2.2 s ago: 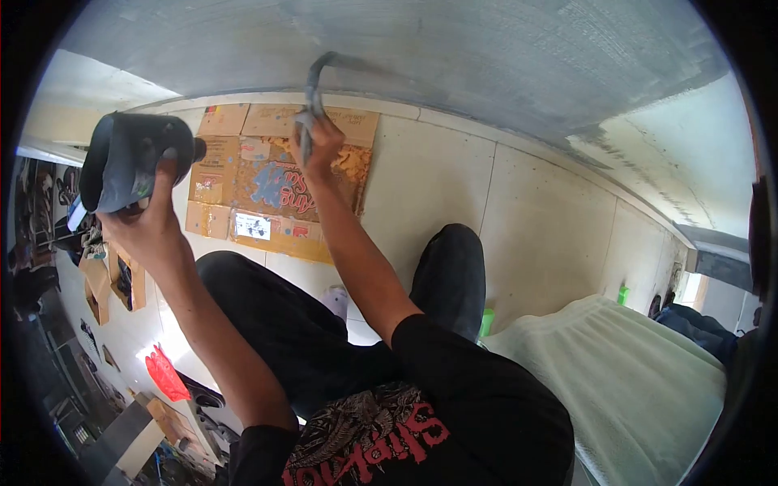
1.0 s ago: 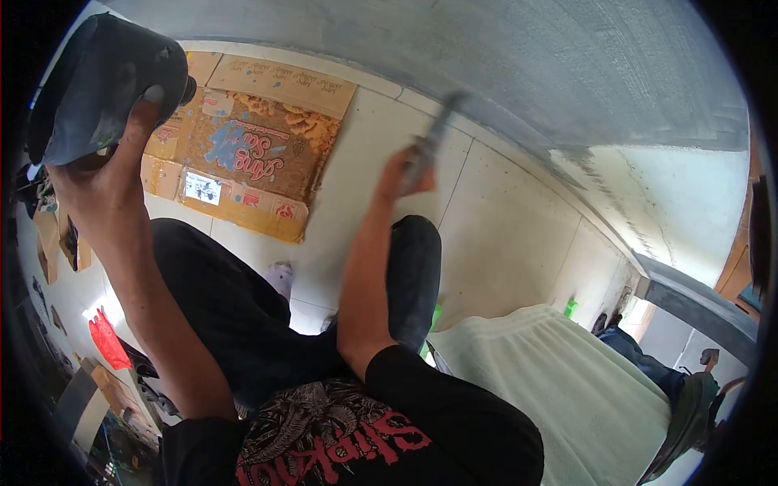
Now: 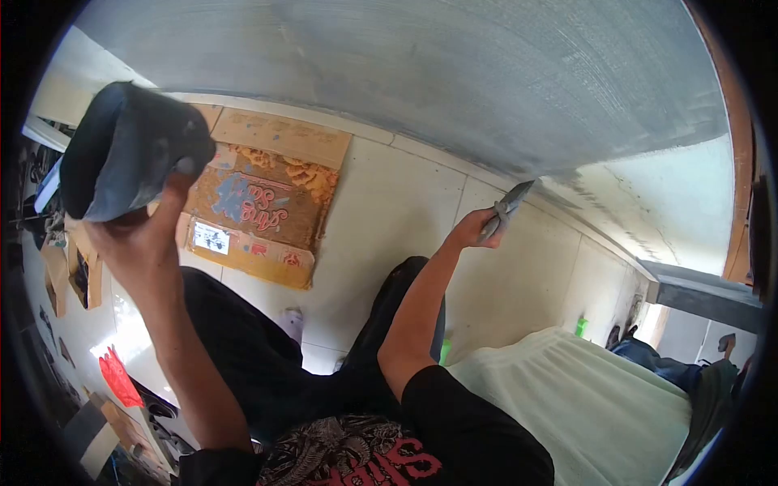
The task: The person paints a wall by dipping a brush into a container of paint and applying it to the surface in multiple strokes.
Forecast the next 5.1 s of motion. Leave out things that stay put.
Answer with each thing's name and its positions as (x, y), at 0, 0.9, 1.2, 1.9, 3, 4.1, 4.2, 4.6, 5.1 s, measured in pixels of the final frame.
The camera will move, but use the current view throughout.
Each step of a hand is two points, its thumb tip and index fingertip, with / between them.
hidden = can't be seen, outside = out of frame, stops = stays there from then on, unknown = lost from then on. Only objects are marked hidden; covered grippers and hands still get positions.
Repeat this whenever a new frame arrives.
gray cut-bottle paint container: (134, 151) (118, 191) (98, 219) (100, 176) (151, 146) (60, 124) (69, 120) (63, 118) (43, 145)
gray paintbrush: (503, 210) (457, 200) (389, 146) (376, 192) hidden hidden hidden hidden hidden
left hand: (165, 160)/(112, 134) (154, 198)/(109, 169) (137, 224)/(93, 196) (135, 198)/(85, 158) (179, 200)/(117, 121) (58, 156)/(62, 102) (68, 149)/(70, 98) (65, 151)/(63, 96) unknown
right hand: (493, 203)/(494, 204) (430, 209)/(433, 205) (382, 156)/(382, 151) (374, 204)/(372, 198) unknown

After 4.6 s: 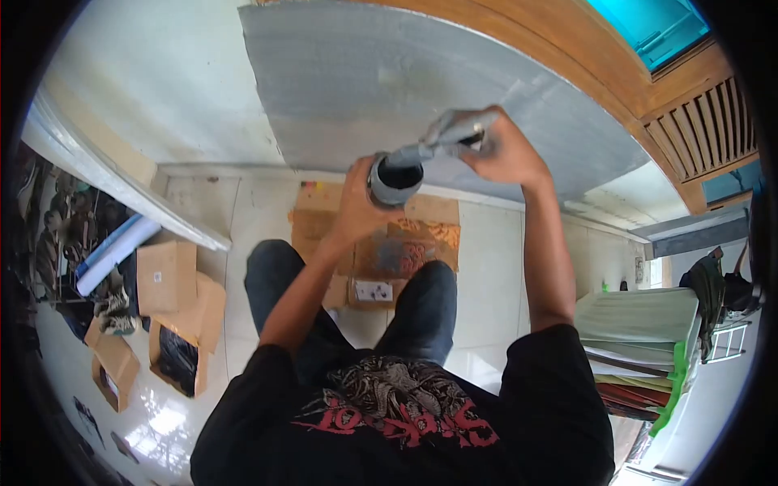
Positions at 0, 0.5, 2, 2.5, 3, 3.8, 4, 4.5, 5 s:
gray cut-bottle paint container: (395, 180) (384, 197) (308, 202) (298, 174) (257, 162) (252, 157) (259, 159) (266, 157) (260, 158)
gray paintbrush: (432, 147) (432, 158) (315, 199) (330, 163) (334, 139) (239, 55) (301, 60) (204, 77) (342, 86)
left hand: (401, 209)/(384, 157) (391, 227)/(366, 171) (310, 226)/(298, 183) (301, 197)/(284, 160) (267, 182)/(244, 151) (263, 175)/(239, 148) (269, 177)/(245, 149) (278, 175)/(253, 148) (271, 176)/(246, 149)
right hand: (448, 151)/(434, 143) (457, 150)/(448, 145) (329, 205)/(317, 199) (340, 166)/(341, 161) (353, 147)/(364, 141) (243, 63)/(259, 54) (301, 67)/(314, 62) (210, 84)/(216, 77) (340, 97)/(355, 92)

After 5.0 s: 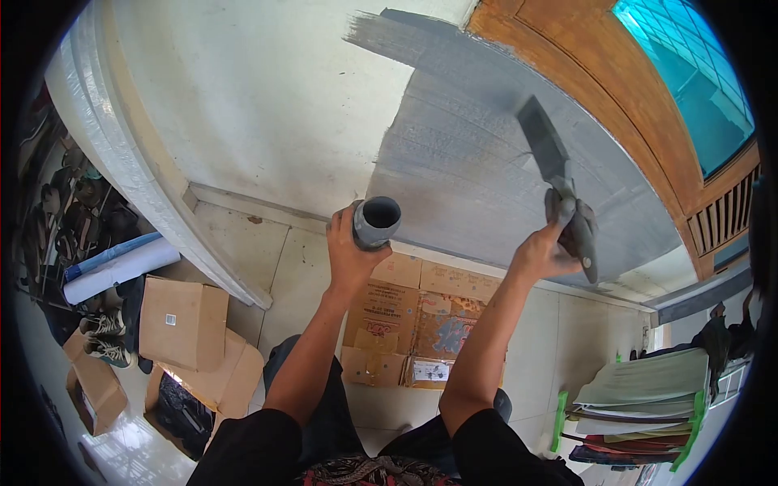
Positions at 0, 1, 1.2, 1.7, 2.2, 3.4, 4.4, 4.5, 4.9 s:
gray cut-bottle paint container: (377, 221) (375, 228) (373, 227) (371, 230) (359, 231) (345, 223) (294, 209) (290, 208) (287, 208)
gray paintbrush: (562, 182) (403, 116) (490, 165) (415, 132) (368, 122) (423, 160) (389, 173) (423, 195) (367, 164)
left hand: (386, 246)/(361, 205) (387, 251)/(362, 210) (381, 253)/(357, 209) (380, 253)/(354, 212) (376, 252)/(350, 209) (355, 248)/(326, 207) (313, 222)/(286, 200) (310, 223)/(282, 200) (307, 224)/(277, 200)
right hand: (560, 194)/(572, 194) (409, 136)/(419, 130) (482, 175)/(494, 172) (416, 147)/(419, 139) (377, 139)/(380, 134) (414, 168)/(421, 169) (389, 183)/(394, 178) (415, 203)/(420, 199) (372, 179)/(375, 174)

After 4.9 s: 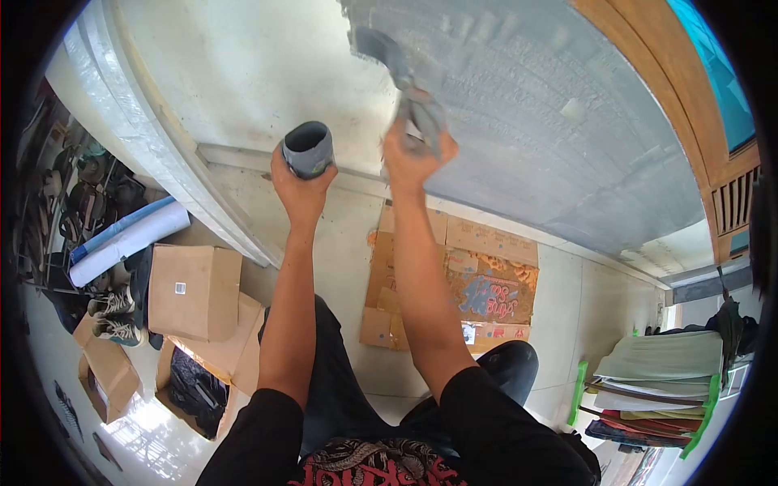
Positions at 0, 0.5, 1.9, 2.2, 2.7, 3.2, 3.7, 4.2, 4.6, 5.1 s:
gray cut-bottle paint container: (308, 148) (305, 148) (272, 206) (265, 196) (299, 181) (312, 173) (319, 170) (306, 166) (305, 165) (300, 166)
gray paintbrush: (405, 87) (415, 96) (398, 107) (395, 115) (390, 115) (433, 125) (455, 152) (427, 149) (424, 149) (399, 153)
left hand: (331, 165)/(296, 139) (327, 167)/(291, 138) (304, 227)/(254, 191) (297, 215)/(246, 183) (325, 201)/(278, 167) (341, 193)/(294, 161) (347, 189)/(303, 158) (329, 181)/(286, 156) stops
right hand: (410, 105)/(414, 99) (425, 118)/(431, 113) (401, 119)/(412, 118) (401, 123)/(412, 125) (399, 131)/(410, 129) (431, 142)/(435, 144) (448, 160)/(458, 162) (425, 155)/(429, 155) (418, 156)/(426, 157) (404, 162)/(410, 161)

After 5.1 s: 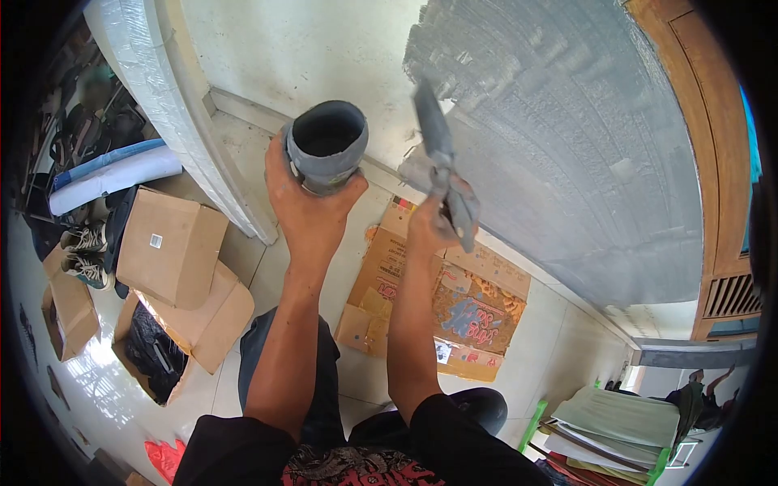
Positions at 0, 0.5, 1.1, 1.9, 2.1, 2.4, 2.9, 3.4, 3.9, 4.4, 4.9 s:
gray cut-bottle paint container: (326, 146) (329, 143) (323, 141) (325, 138) (335, 143) (326, 140) (335, 144) (342, 147) (343, 147) (338, 146) (333, 143)
gray paintbrush: (441, 162) (454, 173) (438, 133) (441, 170) (440, 150) (414, 157) (414, 158) (424, 166) (445, 170) (431, 152) (491, 258)
left hand: (354, 173)/(306, 128) (357, 175)/(307, 127) (356, 165)/(309, 123) (357, 165)/(309, 122) (366, 172)/(318, 126) (362, 169)/(310, 124) (369, 174)/(319, 127) (373, 176)/(324, 129) (372, 176)/(326, 128) (367, 174)/(320, 127) (365, 171)/(318, 124)
right hand: (444, 173)/(451, 174) (454, 186)/(461, 190) (439, 152)/(448, 157) (445, 181)/(449, 183) (434, 163)/(439, 165) (415, 170)/(422, 171) (418, 175)/(423, 175) (425, 185)/(428, 184) (443, 187)/(448, 188) (428, 172)/(432, 173) (499, 282)/(497, 275)

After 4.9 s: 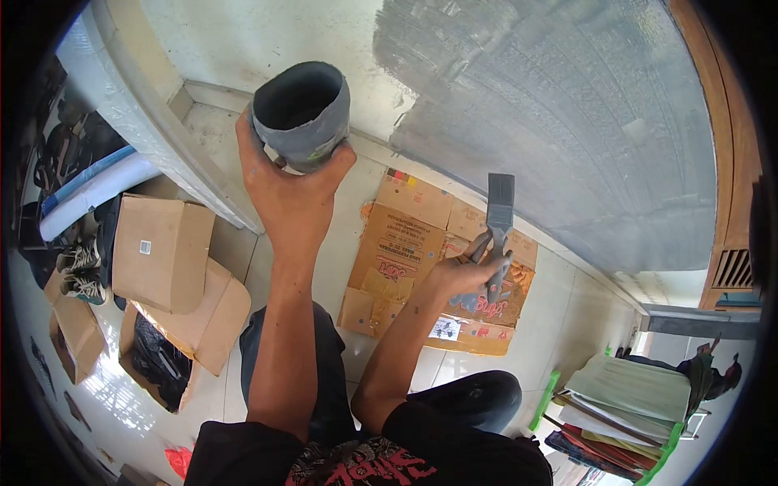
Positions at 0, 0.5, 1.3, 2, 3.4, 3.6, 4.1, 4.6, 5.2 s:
gray cut-bottle paint container: (300, 115) (304, 113) (310, 112) (312, 113) (282, 108) (280, 105) (284, 103) (277, 105) (271, 108)
gray paintbrush: (498, 231) (454, 226) (427, 237) (404, 166) (348, 254) (324, 237) (373, 199) (417, 142) (435, 159)
flattened printed cardboard sheet: (438, 261) (438, 261) (438, 261) (438, 261) (399, 252) (370, 244) (361, 243) stops
left hand: (343, 144)/(281, 97) (349, 138)/(285, 95) (354, 136)/(292, 100) (356, 138)/(295, 99) (324, 130)/(264, 98) (325, 126)/(266, 96) (331, 124)/(269, 93) (326, 128)/(260, 95) (321, 133)/(253, 101)
right hand: (508, 257)/(506, 249) (486, 259)/(477, 241) (497, 298)/(443, 245) (418, 196)/(420, 184) (359, 265)/(368, 263) (330, 250)/(341, 249) (372, 224)/(373, 206) (413, 169)/(417, 153) (424, 188)/(432, 172)

